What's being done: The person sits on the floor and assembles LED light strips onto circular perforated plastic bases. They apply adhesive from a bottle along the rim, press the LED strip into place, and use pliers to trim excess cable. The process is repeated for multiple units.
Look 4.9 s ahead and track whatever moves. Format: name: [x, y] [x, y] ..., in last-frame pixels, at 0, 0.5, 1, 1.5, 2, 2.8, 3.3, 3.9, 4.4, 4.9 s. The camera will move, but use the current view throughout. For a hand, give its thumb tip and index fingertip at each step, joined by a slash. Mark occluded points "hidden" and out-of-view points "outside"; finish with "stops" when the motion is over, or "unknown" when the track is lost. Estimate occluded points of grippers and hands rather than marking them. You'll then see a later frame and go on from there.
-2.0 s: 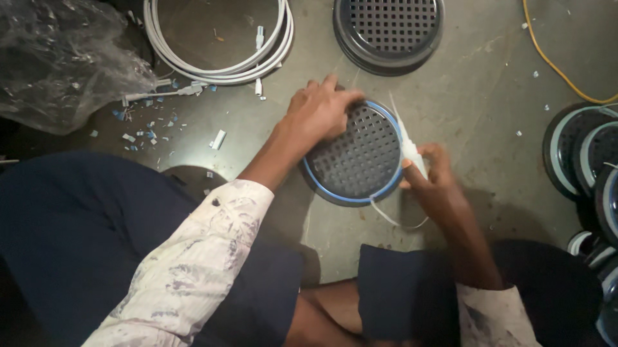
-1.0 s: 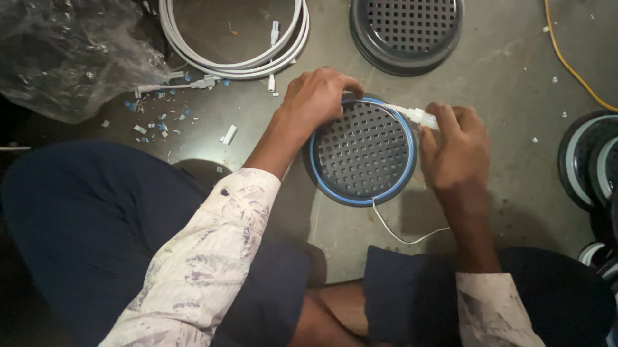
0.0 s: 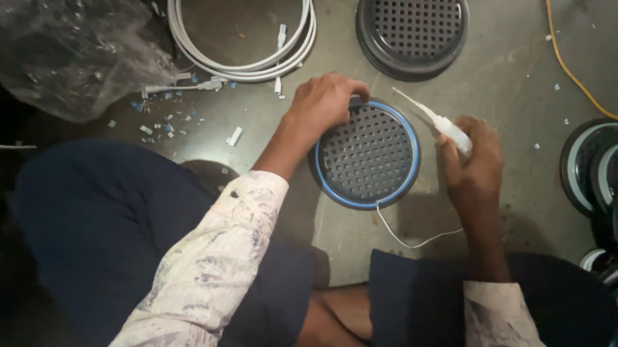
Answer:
white glue bottle with long nozzle: [451, 132] [428, 141] [435, 155] [418, 126] [414, 126] [422, 134] [436, 147] [448, 138] [430, 128] [425, 124]
left hand: [341, 108]/[365, 93] [336, 118]/[340, 102] [350, 102]/[354, 93] [348, 113]/[375, 102] [352, 110]/[376, 100] [340, 113]/[333, 96] [355, 111]/[375, 95] [345, 109]/[374, 99] [348, 112]/[375, 100] [349, 117]/[372, 100]
right hand: [446, 137]/[454, 124] [422, 143]/[431, 132] [431, 157]/[437, 149] [416, 133]/[421, 117] [410, 131]/[420, 117] [418, 139]/[430, 129] [430, 151]/[440, 145] [444, 145]/[454, 130] [432, 139]/[438, 119] [429, 137]/[436, 120]

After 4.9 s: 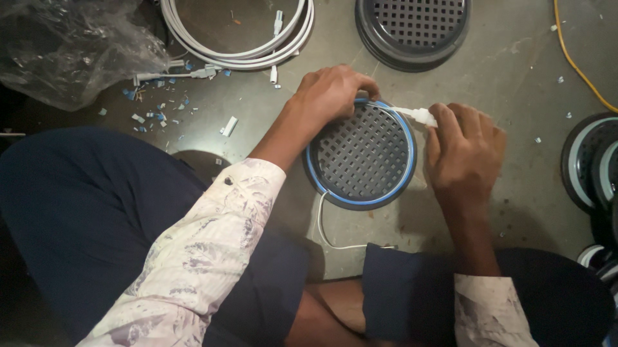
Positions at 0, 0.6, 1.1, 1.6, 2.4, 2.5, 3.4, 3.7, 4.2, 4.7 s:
white glue bottle with long nozzle: [425, 117] [447, 133] [424, 138] [443, 139] [433, 116] [433, 116] [428, 142] [429, 158] [446, 142] [426, 124]
left hand: [349, 110]/[372, 93] [347, 106]/[367, 93] [333, 98]/[334, 87] [341, 103]/[361, 91] [343, 106]/[365, 91] [343, 106]/[363, 92] [338, 117]/[362, 92] [341, 116]/[369, 98] [334, 106]/[362, 95] [334, 111]/[363, 91]
right hand: [429, 130]/[436, 113] [438, 136]/[450, 129] [420, 143]/[434, 137] [436, 141]/[449, 138] [439, 126]/[443, 112] [439, 127]/[443, 112] [422, 142]/[437, 134] [424, 162]/[436, 162] [441, 146]/[452, 142] [430, 136]/[434, 116]

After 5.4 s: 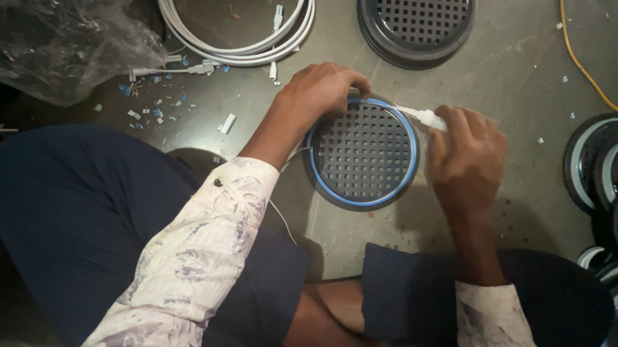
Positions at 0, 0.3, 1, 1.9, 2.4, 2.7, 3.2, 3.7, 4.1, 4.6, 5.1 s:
white glue bottle with long nozzle: [432, 120] [447, 139] [448, 146] [462, 134] [459, 135] [462, 134] [461, 140] [491, 139] [508, 142] [496, 145] [496, 145]
blue LED strip with white lead: [363, 203] [363, 205] [360, 201] [362, 199] [362, 199] [362, 198] [356, 198] [352, 198] stops
left hand: [337, 108]/[365, 91] [331, 110]/[348, 95] [336, 88]/[340, 82] [326, 103]/[328, 89] [327, 106]/[330, 91] [329, 107]/[331, 90] [327, 97]/[327, 91] [326, 95]/[328, 87] [326, 95]/[325, 85] [327, 90]/[327, 84] [344, 102]/[330, 93]
right hand: [438, 132]/[444, 116] [439, 145]/[450, 128] [443, 159]/[452, 150] [453, 143]/[471, 127] [450, 143]/[468, 129] [454, 139]/[471, 127] [448, 145]/[469, 137] [476, 139]/[498, 134] [488, 144]/[518, 142] [452, 166]/[465, 183] [405, 160]/[422, 172]

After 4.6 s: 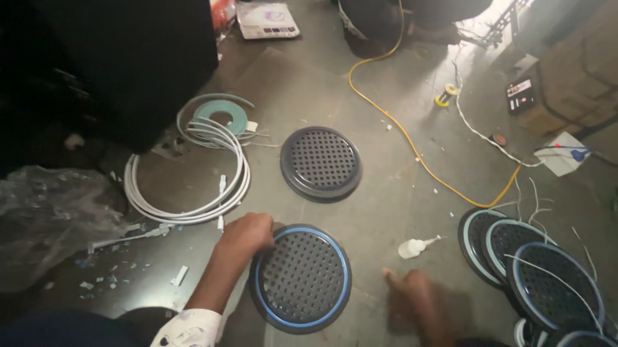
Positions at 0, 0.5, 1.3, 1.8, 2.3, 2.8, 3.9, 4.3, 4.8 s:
black perforated round base with blue rim: [301, 278] [299, 280] [289, 296] [285, 297] [284, 306] stops
blue LED strip with white lead: [301, 326] [297, 329] [295, 346] [293, 346] outside outside outside stops
left hand: [264, 239]/[264, 234] [278, 246]/[268, 241] [254, 241]/[251, 237] [259, 267]/[250, 253] [272, 256]/[274, 252] [273, 255]/[273, 251] [278, 255]/[275, 249] stops
right hand: [385, 279]/[402, 292] [334, 283]/[352, 290] [331, 283]/[344, 300] [323, 284]/[340, 308] [309, 267]/[314, 263] [308, 263]/[309, 261] [305, 263]/[307, 260] [306, 260]/[308, 257] [307, 257]/[311, 255]

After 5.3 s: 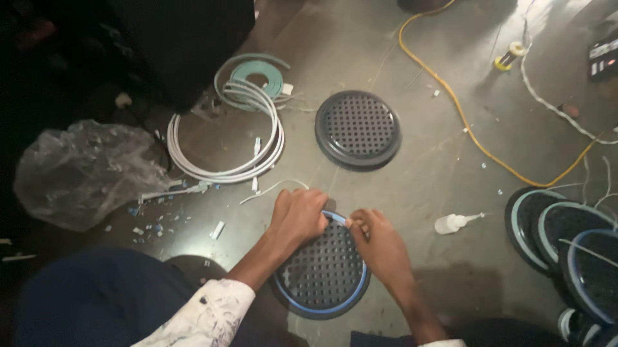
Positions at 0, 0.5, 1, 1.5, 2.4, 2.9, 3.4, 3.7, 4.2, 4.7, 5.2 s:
black perforated round base with blue rim: [321, 265] [323, 263] [323, 263] [322, 262] [321, 262] [322, 263] [325, 263] [326, 263] [325, 261] [322, 259] [326, 253]
red-handled cutting pliers: hidden hidden hidden hidden hidden hidden [414, 129] [413, 138] [403, 170] [392, 182] [340, 246]
blue LED strip with white lead: [320, 311] [322, 310] [323, 310] [322, 310] [320, 309] [321, 309] [364, 273] [345, 304] [323, 308] [320, 306] [322, 300]
left hand: [319, 217]/[318, 210] [321, 216]/[320, 209] [320, 216]/[320, 210] [320, 216]/[320, 211] [320, 214]/[319, 210] [322, 212]/[322, 206] [319, 209]/[323, 202] [320, 209]/[323, 205] [322, 209]/[322, 204] [325, 217]/[322, 208] [325, 219]/[324, 225]
right hand: [349, 223]/[354, 219] [348, 223]/[352, 219] [348, 224]/[352, 220] [349, 227]/[352, 221] [349, 227]/[352, 218] [352, 225]/[356, 218] [377, 159]/[388, 151] [395, 158]/[418, 142] [399, 175]/[410, 171] [397, 191]/[397, 186] [336, 252]/[330, 252]

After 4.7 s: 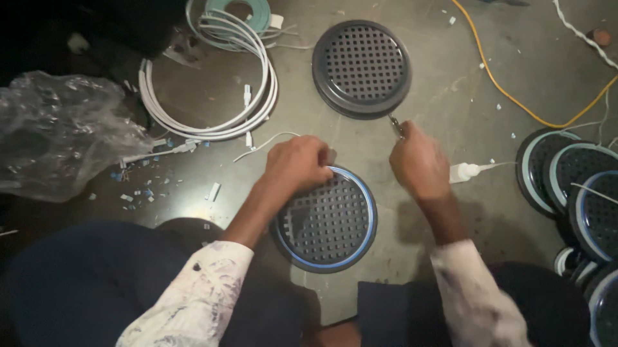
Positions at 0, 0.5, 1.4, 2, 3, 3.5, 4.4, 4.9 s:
red-handled cutting pliers: [399, 131] [343, 207] [343, 203] [350, 199] [392, 180] [385, 183] stops
left hand: [325, 174]/[321, 165] [325, 178]/[323, 183] [323, 178]/[327, 182] [332, 175]/[337, 177] [368, 161]/[368, 164] [374, 166]/[371, 168] stops
right hand: [403, 141]/[403, 134] [338, 212]/[332, 210] [336, 212]/[333, 212] [341, 204]/[341, 209] [387, 191]/[387, 196] [379, 186]/[382, 184] [377, 184]/[390, 191] [374, 188]/[389, 187]

